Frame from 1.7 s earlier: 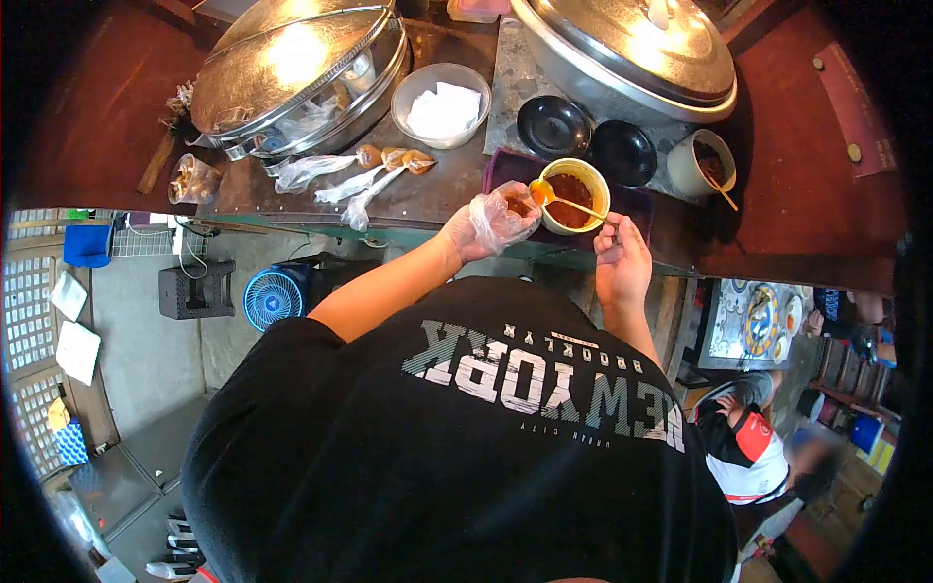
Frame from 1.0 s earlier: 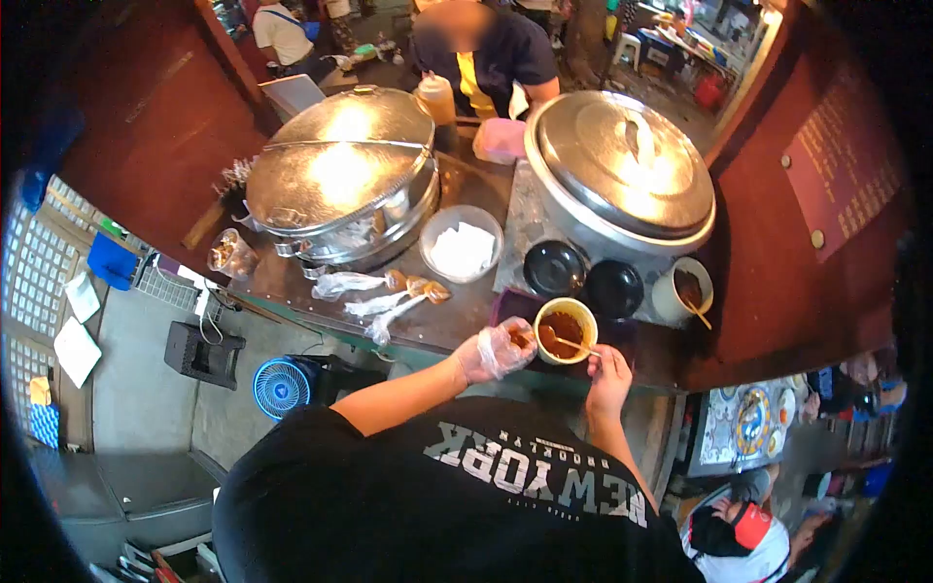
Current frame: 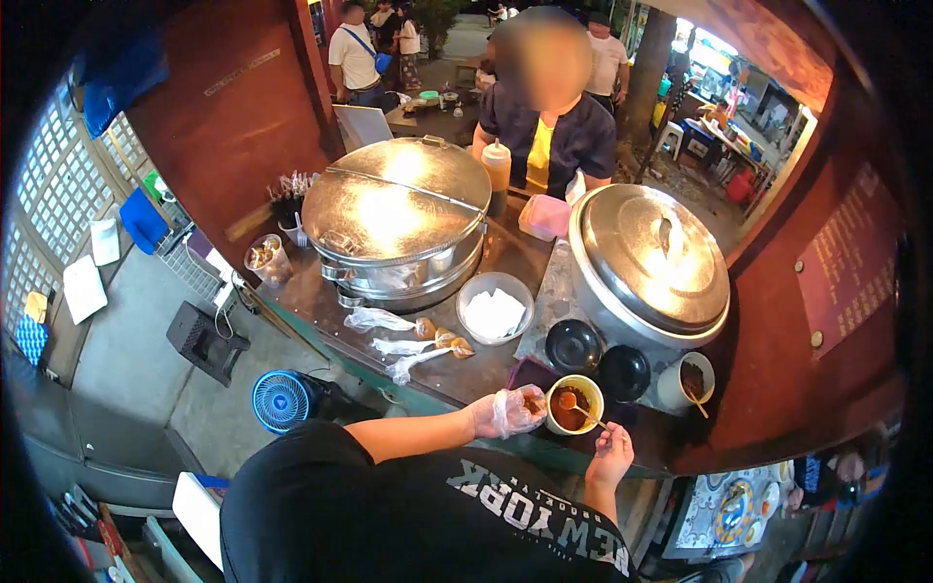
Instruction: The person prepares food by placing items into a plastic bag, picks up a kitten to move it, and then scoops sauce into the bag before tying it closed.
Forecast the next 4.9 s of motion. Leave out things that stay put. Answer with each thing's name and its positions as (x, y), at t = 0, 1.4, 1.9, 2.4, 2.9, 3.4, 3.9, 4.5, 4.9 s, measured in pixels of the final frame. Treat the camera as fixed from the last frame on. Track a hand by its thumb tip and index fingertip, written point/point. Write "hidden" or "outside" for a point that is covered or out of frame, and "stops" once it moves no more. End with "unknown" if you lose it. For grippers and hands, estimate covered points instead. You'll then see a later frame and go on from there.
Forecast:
yellow plastic spoon: (586, 412) (589, 413) (588, 413) (588, 413) (589, 411) (590, 412) (593, 410) (554, 408) (569, 405)
right hand: (620, 428)/(613, 425) (623, 428)/(616, 426) (625, 428)/(616, 426) (624, 429)/(615, 427) (624, 427)/(616, 424) (626, 429)/(617, 425) (627, 425)/(619, 420) (577, 424)/(570, 423) (608, 414)/(597, 412)

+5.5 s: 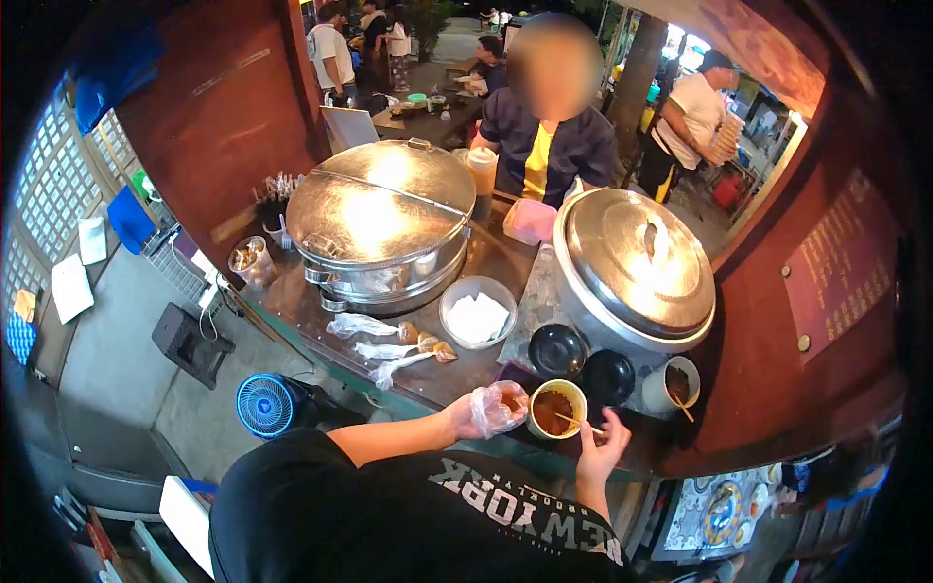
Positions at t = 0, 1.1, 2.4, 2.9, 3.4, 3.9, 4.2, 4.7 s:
clear plastic bag of sauce: (497, 408) (444, 374) (519, 369) (476, 388) (497, 374) (486, 374) (509, 346) (467, 419)
left hand: (506, 388)/(515, 391) (418, 350)/(454, 344) (515, 387)/(495, 367) (494, 434)/(514, 411) (505, 376)/(505, 368) (490, 343)/(490, 328) (497, 364)/(501, 319) (493, 420)/(465, 423)
right hand: (595, 424)/(604, 416) (470, 394)/(458, 400) (483, 392)/(485, 387) (482, 425)/(483, 442) (478, 429)/(478, 426) (496, 397)/(491, 419) (530, 350)/(527, 377) (495, 423)/(496, 430)

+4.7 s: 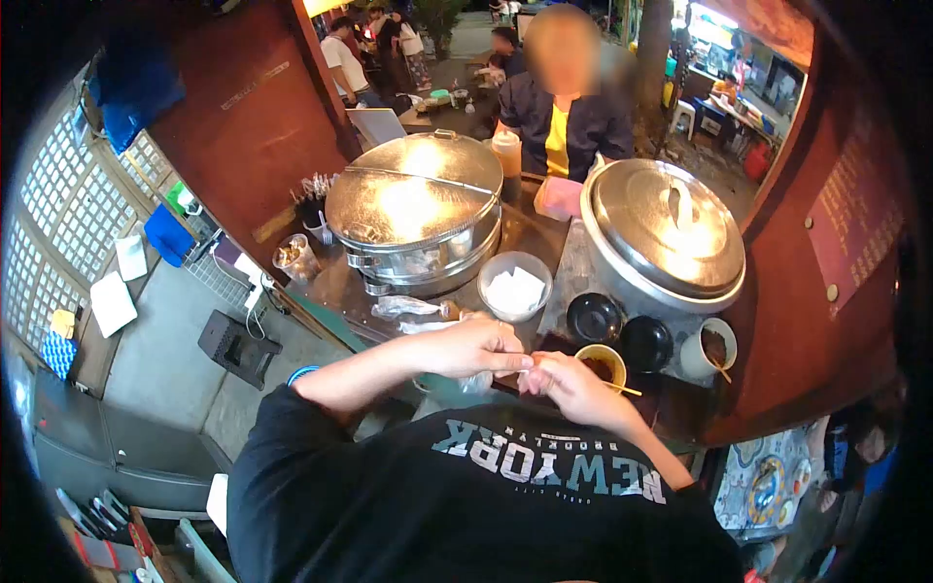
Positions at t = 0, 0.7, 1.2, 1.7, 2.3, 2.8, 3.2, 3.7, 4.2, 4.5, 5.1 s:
clear plastic bag of sauce: (503, 373) (544, 344) (509, 364) (511, 339) (505, 351) (501, 361) (514, 361) (497, 412) (516, 402) (532, 388) (497, 365)
left hand: (527, 371)/(501, 377) (530, 377)/(518, 368) (500, 368)/(490, 356) (523, 340)/(527, 362) (524, 374)/(518, 369) (500, 349)/(506, 361) (522, 376)/(511, 365) (506, 405)/(525, 397) (512, 404)/(524, 395) (526, 378)/(532, 369) (490, 365)/(491, 351)
right hand: (530, 377)/(532, 385) (538, 378)/(538, 377) (532, 387)/(530, 382) (509, 323)/(511, 317) (532, 345)/(538, 342) (510, 371)/(509, 362) (516, 419)/(522, 391) (524, 452)/(508, 407) (535, 452)/(519, 408) (548, 436)/(532, 390) (525, 364)/(511, 357)

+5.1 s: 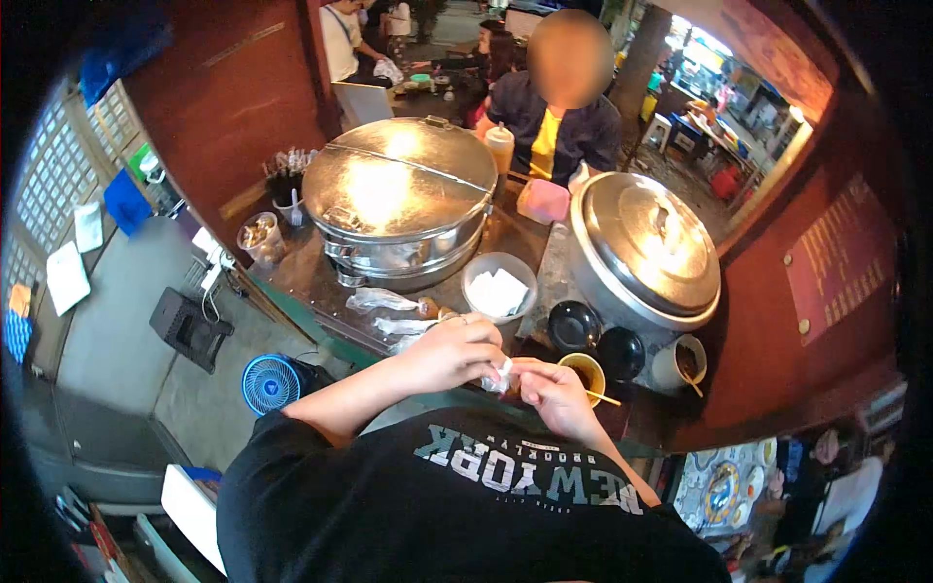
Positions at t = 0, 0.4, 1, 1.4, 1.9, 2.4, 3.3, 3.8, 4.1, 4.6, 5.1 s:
clear plastic bag of sauce: (500, 377) (510, 386) (521, 380) (539, 382) (558, 381) (582, 373) (579, 391) (512, 374) (452, 372) stops
left hand: (493, 378)/(495, 364) (499, 392)/(501, 376) (506, 402)/(505, 390) (534, 394)/(526, 386) (546, 388)/(543, 381) (532, 390)/(532, 384) (515, 370)/(515, 365) (488, 340)/(493, 328) (439, 293)/(450, 283) (424, 291)/(433, 286) (470, 286)/(475, 278)
right hand: (530, 378)/(513, 369) (507, 388)/(523, 359) (533, 377)/(535, 369) (548, 379)/(553, 374) (542, 379)/(549, 367) (565, 366)/(564, 360) (519, 355)/(518, 353) (501, 336)/(495, 332) (492, 319)/(485, 314) (490, 300)/(494, 299) (501, 293)/(509, 291)

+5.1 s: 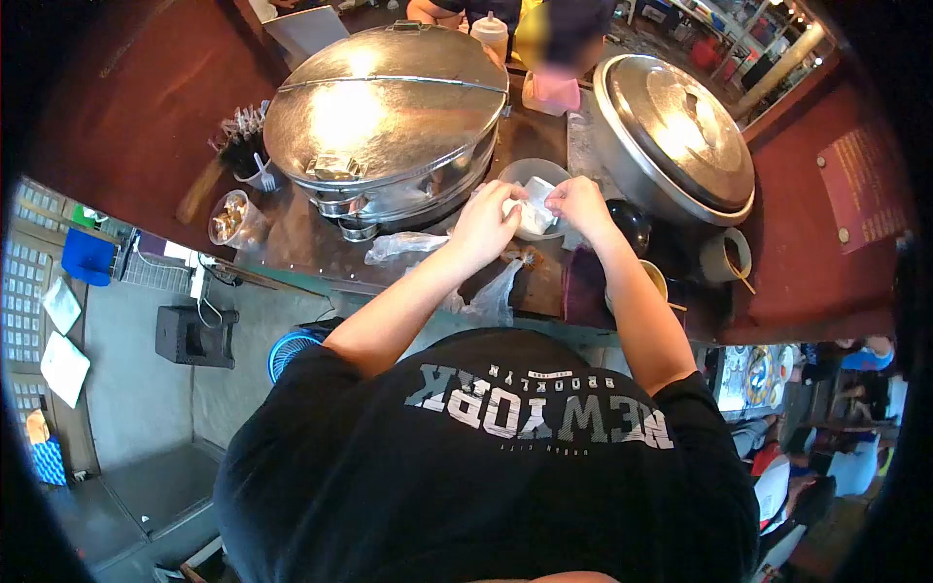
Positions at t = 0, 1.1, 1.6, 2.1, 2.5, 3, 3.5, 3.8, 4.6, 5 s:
empty clear plastic bag: (536, 201) (548, 187) (553, 196) (544, 277) (541, 307) (546, 301) (539, 306) (534, 336) (617, 331) (620, 317)
left hand: (517, 210)/(521, 198) (545, 228)/(548, 220) (550, 225)/(547, 213) (531, 329)/(517, 322) (508, 317)/(511, 306) (530, 255)/(535, 247) (529, 288)/(526, 296) (539, 287)/(544, 309) (567, 312)/(576, 287) (628, 336)/(632, 306)
right hand: (544, 207)/(550, 202) (576, 194)/(575, 187) (574, 230)/(581, 222) (560, 261)/(566, 255) (550, 303)/(557, 298) (552, 303)/(554, 307) (574, 288)/(612, 271) (537, 321)/(549, 320) (651, 330)/(650, 336) (629, 306)/(640, 307)

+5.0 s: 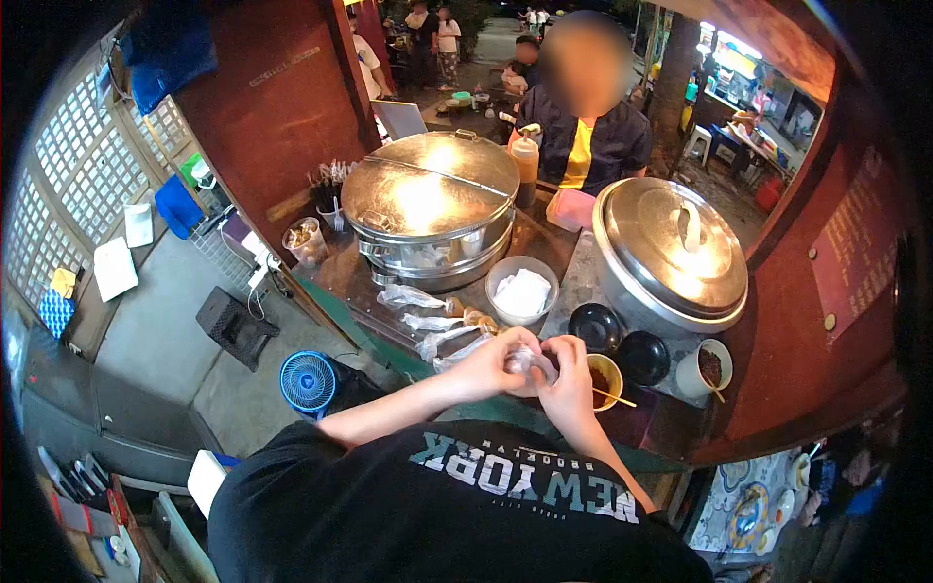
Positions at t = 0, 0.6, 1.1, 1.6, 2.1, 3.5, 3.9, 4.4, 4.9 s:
empty clear plastic bag: (528, 364) (510, 311) (518, 298) (527, 298) (525, 305) (503, 360) (514, 364) (507, 354) (506, 345)
left hand: (528, 379)/(537, 354) (494, 310)/(505, 293) (487, 291)/(486, 264) (489, 303)/(498, 281) (490, 299)/(497, 289) (510, 332)/(520, 335) (521, 339)/(528, 334) (516, 333)/(526, 328) (507, 323)/(517, 320)
right hand: (544, 362)/(553, 363) (526, 322)/(533, 311) (548, 320)/(549, 318) (565, 318)/(568, 306) (563, 321)/(556, 303) (526, 348)/(527, 330) (516, 335)/(527, 324) (509, 336)/(522, 315) (523, 314)/(513, 311)

